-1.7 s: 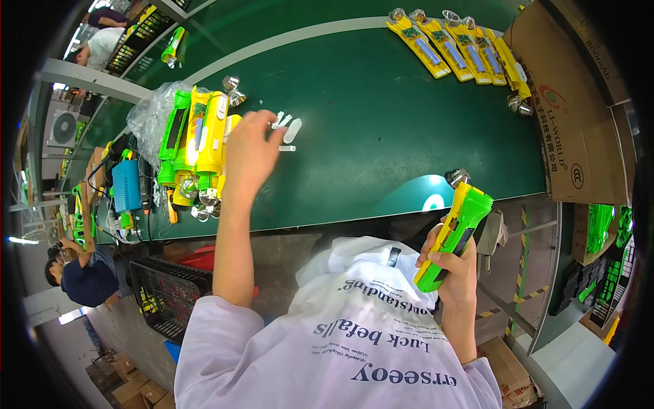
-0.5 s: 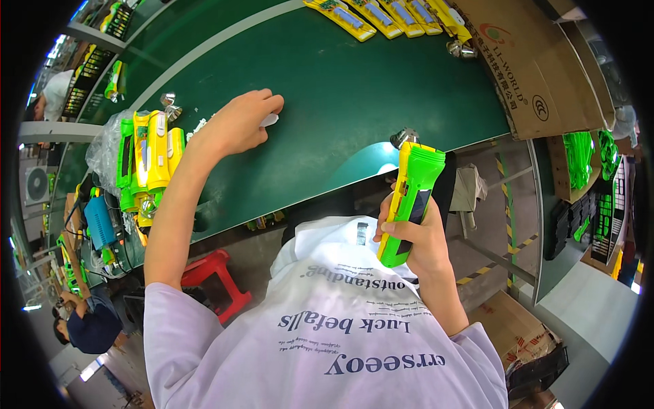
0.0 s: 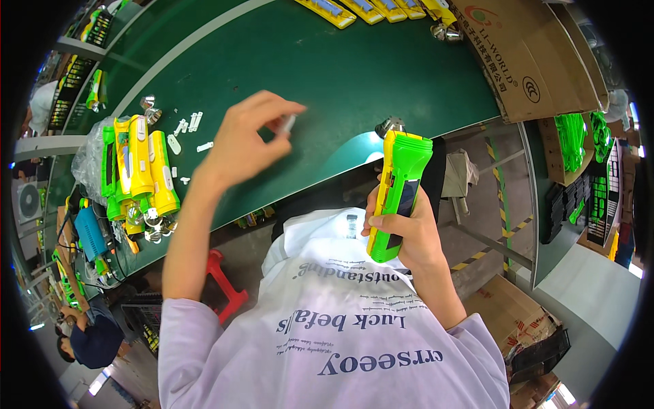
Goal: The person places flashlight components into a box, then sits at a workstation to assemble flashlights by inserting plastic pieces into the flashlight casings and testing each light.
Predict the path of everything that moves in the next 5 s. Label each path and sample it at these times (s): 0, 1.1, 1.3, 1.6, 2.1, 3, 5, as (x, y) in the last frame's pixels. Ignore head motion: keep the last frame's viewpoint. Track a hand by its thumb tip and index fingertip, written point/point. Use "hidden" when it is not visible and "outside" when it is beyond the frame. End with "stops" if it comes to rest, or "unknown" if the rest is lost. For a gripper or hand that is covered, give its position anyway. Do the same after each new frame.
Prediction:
green and yellow flashlight: (399, 196) (406, 191) (408, 189) (415, 188) (416, 192) (390, 196) (339, 183)
white oval plastic cover: (286, 125) (388, 181) (390, 182) (397, 183) (392, 190) (370, 199) (336, 171)
left hand: (278, 140)/(299, 112) (379, 199)/(385, 181) (377, 199)/(384, 183) (385, 204)/(392, 185) (384, 200)/(388, 185) (398, 189)/(380, 181) (288, 112)/(328, 126)
right hand: (374, 222)/(379, 178) (375, 212)/(389, 174) (377, 214)/(388, 178) (382, 221)/(390, 181) (380, 222)/(390, 184) (364, 233)/(369, 204) (340, 246)/(356, 211)

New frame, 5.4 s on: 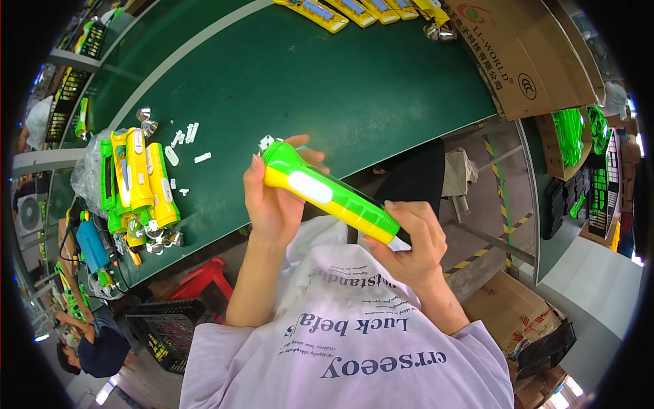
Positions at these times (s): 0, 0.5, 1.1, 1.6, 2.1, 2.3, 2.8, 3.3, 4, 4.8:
green and yellow flashlight: (329, 194) (343, 188) (350, 214) (340, 223) (397, 205) (405, 210) (359, 212) (355, 214) (421, 220) (399, 212)
white oval plastic cover: (311, 187) (306, 198) (307, 219) (295, 214) (379, 211) (389, 215) hidden hidden hidden hidden
small white switch button: (184, 191) (184, 191) (184, 191) (184, 191) (184, 191) (184, 191) (184, 191) (184, 191) (260, 196) (400, 206)
left hand: (247, 157)/(296, 143) (241, 187)/(283, 147) (236, 201)/(288, 159) (245, 184)/(294, 159) (312, 196)/(343, 178) (327, 204)/(352, 186) (341, 160)/(337, 180) (341, 132)/(322, 166) (189, 193)/(187, 191) (390, 209)/(395, 201)
right hand: (367, 232)/(390, 204) (380, 211)/(413, 160) (375, 248)/(427, 185) (357, 296)/(405, 209) (482, 217)/(455, 187) (485, 201)/(457, 192) (363, 250)/(358, 218) (366, 263)/(341, 237) (420, 260)/(406, 221) (391, 270)/(376, 231)

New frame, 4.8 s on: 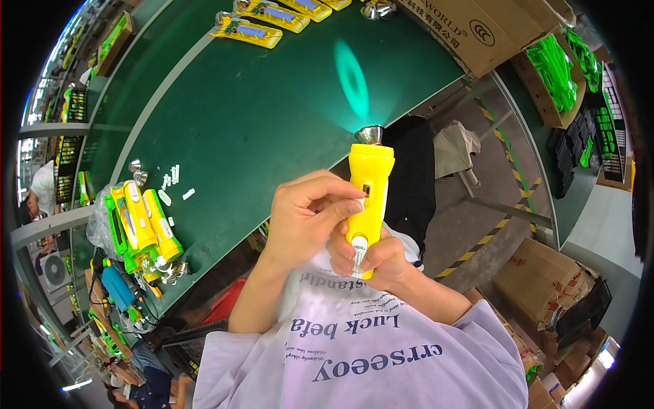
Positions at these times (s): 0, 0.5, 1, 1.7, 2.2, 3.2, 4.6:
green and yellow flashlight: (367, 208) (377, 211) (386, 208) (384, 221) (386, 213) (385, 211) (346, 177)
small white switch button: (361, 202) (375, 194) (391, 193) (383, 205) (380, 195) (379, 196) hidden
left hand: (353, 208)/(355, 198) (367, 199)/(367, 192) (386, 192)/(388, 187) (389, 207)/(373, 143) (380, 189)/(395, 188) (375, 192)/(391, 186) (315, 284)/(318, 226)
right hand: (368, 269)/(346, 232) (372, 274)/(353, 233) (379, 268)/(362, 226) (367, 284)/(350, 246) (364, 266)/(356, 242) (365, 259)/(357, 238) (378, 198)/(373, 175)

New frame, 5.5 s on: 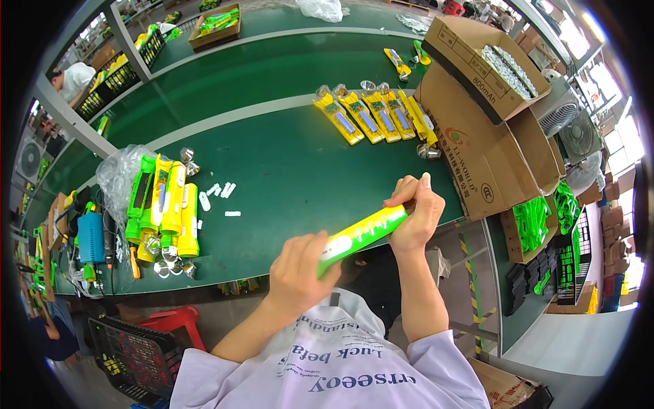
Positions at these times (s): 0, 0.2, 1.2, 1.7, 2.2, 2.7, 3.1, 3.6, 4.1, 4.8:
green and yellow flashlight: (363, 233) (361, 232) (201, 68) (213, 73) (199, 81) stops
yellow casing half with battery: (398, 63) (398, 63) (398, 63) (398, 63) (398, 63) (382, 66) (386, 66) (395, 120) (395, 114) (395, 114)
left hand: (333, 259)/(325, 234) (325, 256)/(321, 238) (205, 76)/(196, 88) (219, 81)/(202, 88) (323, 54)/(305, 53) (388, 60)/(369, 44) (395, 60)/(369, 51) (404, 113)/(382, 92) (309, 96)/(301, 93) (288, 96)/(286, 99)
right hand: (427, 177)/(393, 205) (433, 170)/(399, 198) (388, 229)/(387, 232) (391, 233)/(390, 235) (385, 234)/(385, 236) (381, 239)/(381, 240) (383, 227)/(384, 229) (381, 223)/(381, 225) (389, 219)/(388, 223) (391, 218)/(390, 219)

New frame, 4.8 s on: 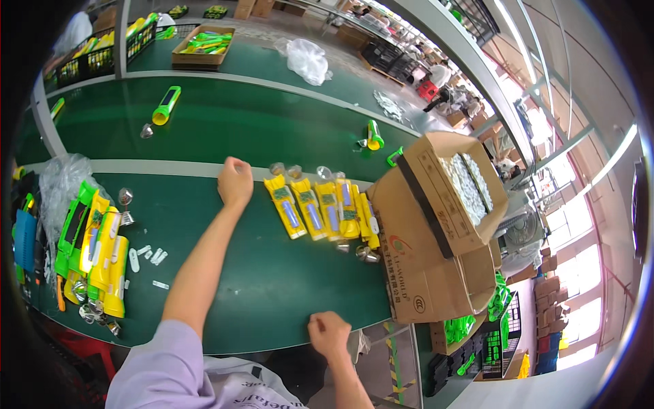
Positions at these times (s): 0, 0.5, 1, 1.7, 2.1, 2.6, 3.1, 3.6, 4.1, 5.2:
green and yellow flashlight: (374, 135) (374, 135) (374, 126) (400, 219) outside (302, 366) (303, 353) (299, 351) (299, 351) (320, 357)
left hand: (245, 160)/(242, 162) (371, 114)/(355, 109) (369, 140)/(367, 124) (320, 212)/(335, 161) (256, 408)/(282, 404) (279, 386)/(280, 358) (278, 373)/(275, 351) (276, 372)/(272, 357) (276, 371)/(273, 355) (292, 387)/(293, 367)
right hand: (321, 316)/(320, 316) (361, 315)/(362, 317) (362, 312)/(363, 316) (349, 318)/(344, 323) (299, 388)/(263, 403) (317, 374)/(294, 350) (321, 353)/(299, 340) (316, 352)/(298, 335) (315, 355)/(296, 340) (301, 356)/(310, 344)

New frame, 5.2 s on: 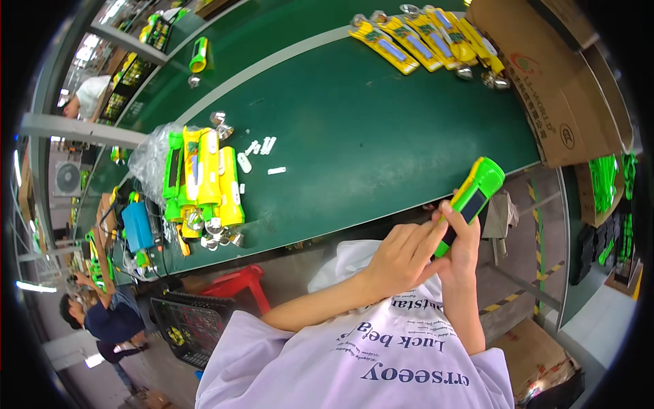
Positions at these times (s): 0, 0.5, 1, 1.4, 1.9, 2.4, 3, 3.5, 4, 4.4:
green and yellow flashlight: (467, 206) (474, 214) (485, 225) (492, 224) (497, 220) (485, 217) (490, 218) (501, 234) (488, 237) (490, 244)
left hand: (437, 251)/(435, 218) (195, 161)/(191, 157) (265, 160)/(249, 159) (266, 161)/(249, 159) (278, 156)/(260, 153) (269, 166)/(248, 165) (289, 148)/(269, 144) (606, 94)/(601, 88) (551, 92)/(529, 77) (549, 102)/(541, 97)
right hand: (445, 205)/(454, 192) (455, 223)/(466, 200) (465, 235)/(475, 214) (475, 235)/(482, 214) (483, 231)/(489, 209) (476, 231)/(479, 206) (477, 226)/(479, 205) (484, 244)/(491, 226) (475, 241)/(482, 228) (479, 247)/(484, 232)

